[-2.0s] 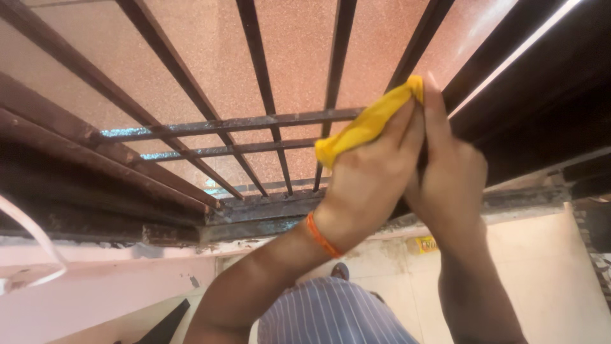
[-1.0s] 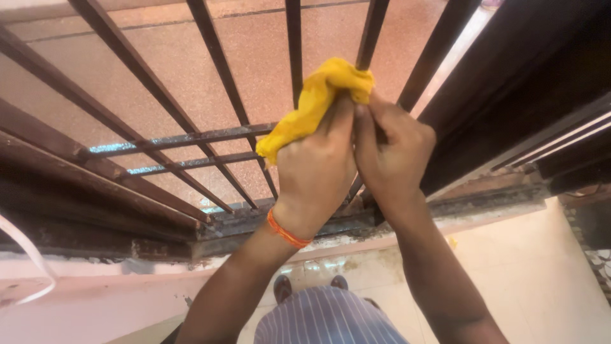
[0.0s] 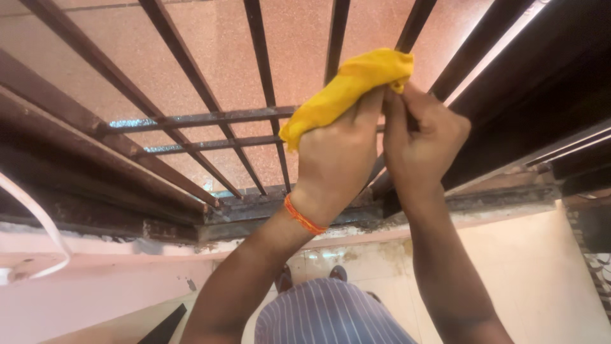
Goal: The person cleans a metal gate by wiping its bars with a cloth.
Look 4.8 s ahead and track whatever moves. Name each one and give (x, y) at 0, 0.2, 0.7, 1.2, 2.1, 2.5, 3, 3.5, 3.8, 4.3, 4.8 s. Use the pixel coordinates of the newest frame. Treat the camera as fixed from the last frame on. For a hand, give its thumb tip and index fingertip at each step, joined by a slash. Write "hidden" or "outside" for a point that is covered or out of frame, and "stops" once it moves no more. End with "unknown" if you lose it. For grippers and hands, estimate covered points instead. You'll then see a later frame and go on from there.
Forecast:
yellow cloth: (346, 90) (347, 90) (324, 52) (330, 35) (329, 76) (294, 79) (278, 73) (272, 84) (248, 86) (195, 90) (201, 92)
left hand: (369, 108)/(379, 68) (350, 122)/(363, 95) (326, 90)/(313, 43) (327, 84)/(305, 35) (324, 112)/(310, 75) (262, 108)/(255, 78) (271, 103)/(252, 75) (262, 126)/(256, 100) (211, 123)/(202, 99) (208, 138)/(196, 112) (195, 136)/(188, 113)
right hand: (390, 81)/(390, 67) (395, 88)/(399, 74) (346, 68)/(340, 69) (338, 59)/(331, 49) (326, 95)/(332, 94) (297, 108)/(306, 77) (275, 96)/(281, 80) (278, 110)/(280, 81) (257, 118)/(255, 72) (206, 124)/(192, 97) (206, 126)/(196, 91)

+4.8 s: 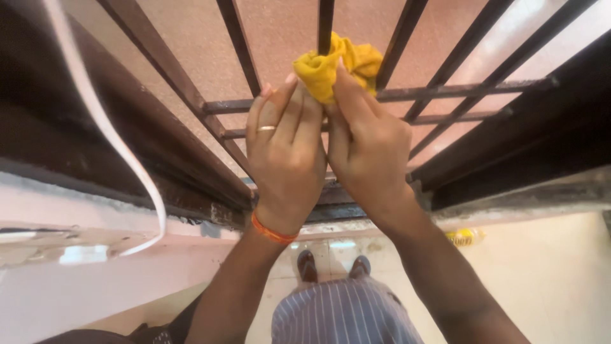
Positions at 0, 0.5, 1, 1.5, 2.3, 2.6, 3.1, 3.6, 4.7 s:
yellow cloth: (334, 67) (340, 145) (362, 122) (354, 136) (354, 132) (354, 137) (352, 147) (352, 155) (347, 164)
left hand: (316, 111)/(312, 88) (308, 169)/(311, 157) (349, 143)/(349, 126) (343, 150)/(350, 137) (365, 152)/(361, 128) (374, 146)/(363, 151) (365, 151)/(355, 154) (360, 156)/(351, 148) (357, 166)/(346, 153)
right hand: (334, 101)/(336, 65) (353, 155)/(362, 144) (366, 143)/(370, 128) (362, 140)/(358, 134) (352, 139)/(359, 134) (343, 149)/(350, 138) (347, 153)/(350, 146) (339, 163)/(348, 149) (347, 170)/(350, 158)

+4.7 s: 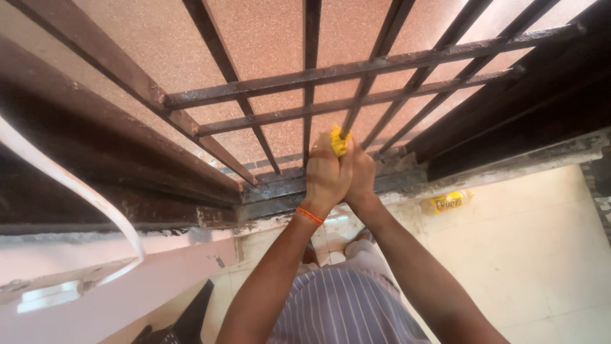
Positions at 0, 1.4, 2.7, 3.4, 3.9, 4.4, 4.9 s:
yellow cloth: (339, 142) (333, 160) (336, 168) (329, 167) (350, 188) (376, 159) (377, 165)
left hand: (350, 143)/(337, 130) (341, 161)/(335, 158) (327, 172)/(328, 152) (331, 196)/(325, 162) (341, 203)/(339, 198) (369, 168)/(358, 144) (365, 182)/(368, 162)
right hand: (340, 148)/(342, 135) (336, 165)/(338, 162) (343, 176)/(339, 160) (334, 180)/(336, 150) (357, 204)/(356, 185) (373, 169)/(376, 145) (386, 183)/(384, 157)

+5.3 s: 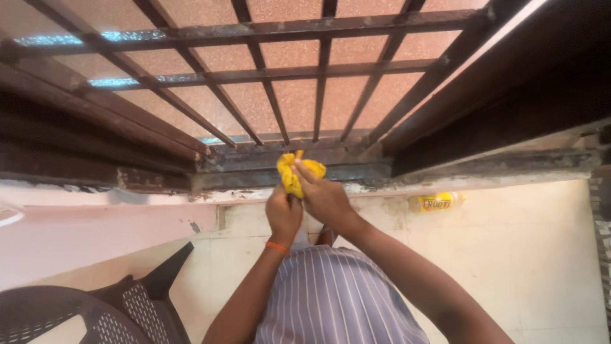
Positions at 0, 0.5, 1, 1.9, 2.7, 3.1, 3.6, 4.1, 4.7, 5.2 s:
yellow cloth: (296, 172) (307, 148) (336, 146) (311, 154) (311, 126) (317, 135) (318, 99) (318, 61) (324, 68) (321, 69)
left hand: (295, 188)/(298, 179) (310, 168)/(308, 153) (329, 163)/(332, 150) (314, 176)/(311, 173) (313, 142)/(306, 123) (314, 145)/(313, 136) (331, 114)/(321, 112) (333, 84)/(320, 66) (337, 93)/(325, 83) (329, 91)/(321, 76)
right hand: (308, 192)/(296, 167) (324, 160)/(315, 138) (338, 161)/(345, 161) (315, 169)/(308, 145) (316, 138)/(317, 121) (319, 146)/(330, 134) (332, 110)/(333, 101) (328, 85)/(330, 79) (335, 93)/(338, 95) (332, 93)/(331, 86)

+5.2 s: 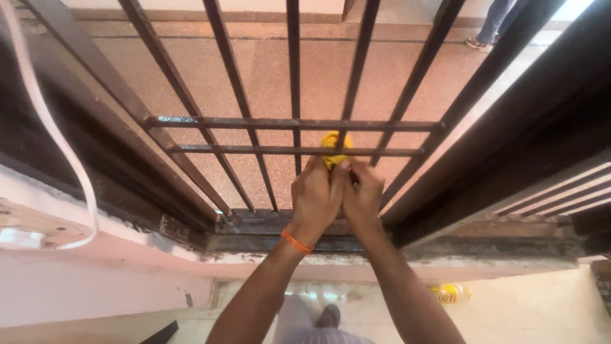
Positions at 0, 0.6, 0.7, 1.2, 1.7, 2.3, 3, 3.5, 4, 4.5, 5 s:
yellow cloth: (335, 149) (334, 139) (335, 138) (331, 157) (327, 169) (333, 172) (338, 182) (337, 181) (335, 191) (330, 201) (326, 198)
left hand: (341, 165)/(335, 154) (339, 156)/(336, 150) (341, 153)/(336, 149) (335, 164)/(332, 158) (333, 176)/(327, 173) (338, 177)/(333, 175) (342, 189)/(337, 178) (342, 188)/(336, 175) (338, 196)/(333, 186) (330, 208)/(326, 198) (322, 212)/(324, 199)
right hand: (342, 167)/(341, 161) (340, 157)/(340, 155) (340, 155)/(341, 157) (338, 169)/(338, 168) (332, 181)/(335, 181) (339, 181)/(339, 184) (342, 191)/(341, 191) (344, 191)/(341, 194) (341, 201)/(341, 199) (335, 208)/(335, 198) (334, 209)/(331, 189)

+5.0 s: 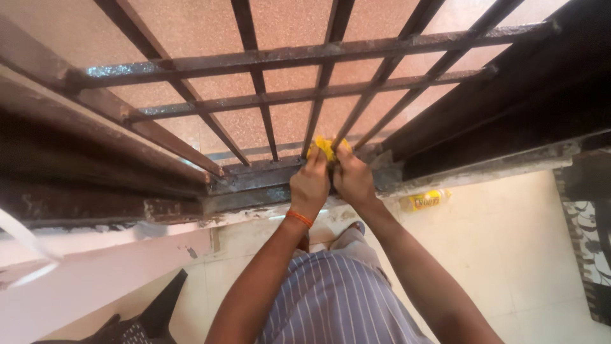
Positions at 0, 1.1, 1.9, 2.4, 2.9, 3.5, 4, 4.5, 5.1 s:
yellow cloth: (326, 148) (328, 148) (324, 153) (327, 151) (326, 147) (323, 152) (356, 158) (352, 146) (346, 157)
left hand: (323, 164)/(322, 150) (326, 166)/(322, 138) (329, 181)/(322, 148) (324, 175)/(320, 144) (324, 169)/(320, 139) (321, 176)/(319, 148) (348, 186)/(352, 161) (347, 161)/(345, 147) (342, 178)/(340, 165)
right hand: (337, 160)/(331, 138) (334, 172)/(336, 146) (341, 186)/(339, 146) (341, 183)/(340, 143) (339, 178)/(337, 140) (335, 182)/(337, 142) (370, 181)/(366, 161) (360, 158)/(357, 140) (359, 185)/(356, 166)

